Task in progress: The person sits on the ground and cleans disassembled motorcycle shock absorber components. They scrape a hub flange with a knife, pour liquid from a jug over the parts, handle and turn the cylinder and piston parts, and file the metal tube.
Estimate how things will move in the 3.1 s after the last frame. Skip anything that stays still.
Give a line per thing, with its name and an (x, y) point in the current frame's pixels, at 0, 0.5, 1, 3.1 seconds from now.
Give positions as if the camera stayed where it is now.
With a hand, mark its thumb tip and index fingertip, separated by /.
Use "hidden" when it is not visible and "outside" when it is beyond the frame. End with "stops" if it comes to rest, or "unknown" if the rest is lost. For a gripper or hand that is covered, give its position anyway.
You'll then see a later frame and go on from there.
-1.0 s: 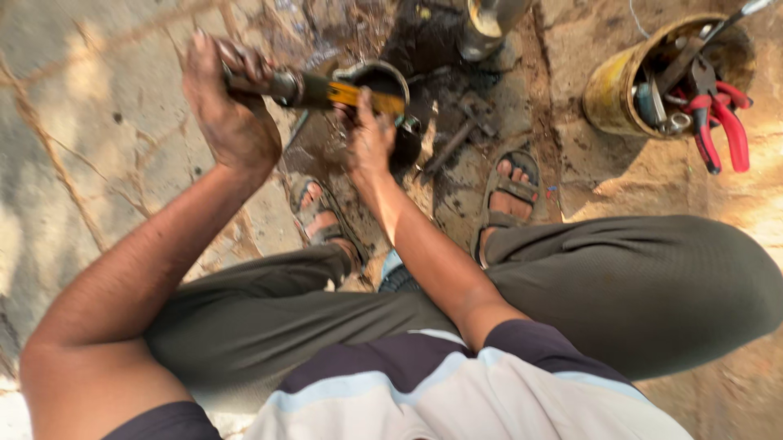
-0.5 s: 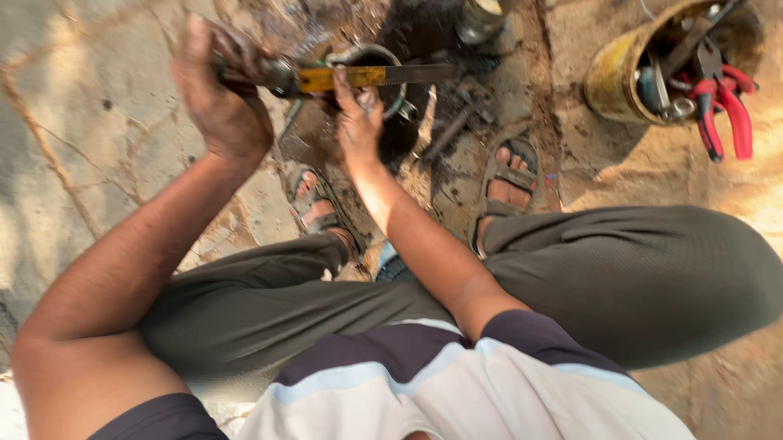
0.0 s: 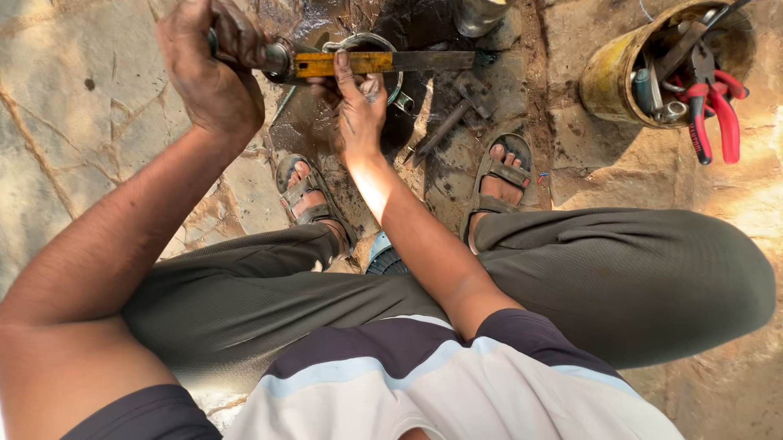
yellow and black hacksaw blade: (387, 62) (396, 73) (393, 89) (560, 72)
left hand: outside/(223, 51) outside/(215, 53) outside/(185, 51) unknown
right hand: (352, 67)/(345, 72) (368, 66)/(367, 69) (361, 70)/(360, 73) (496, 27)/(497, 10)

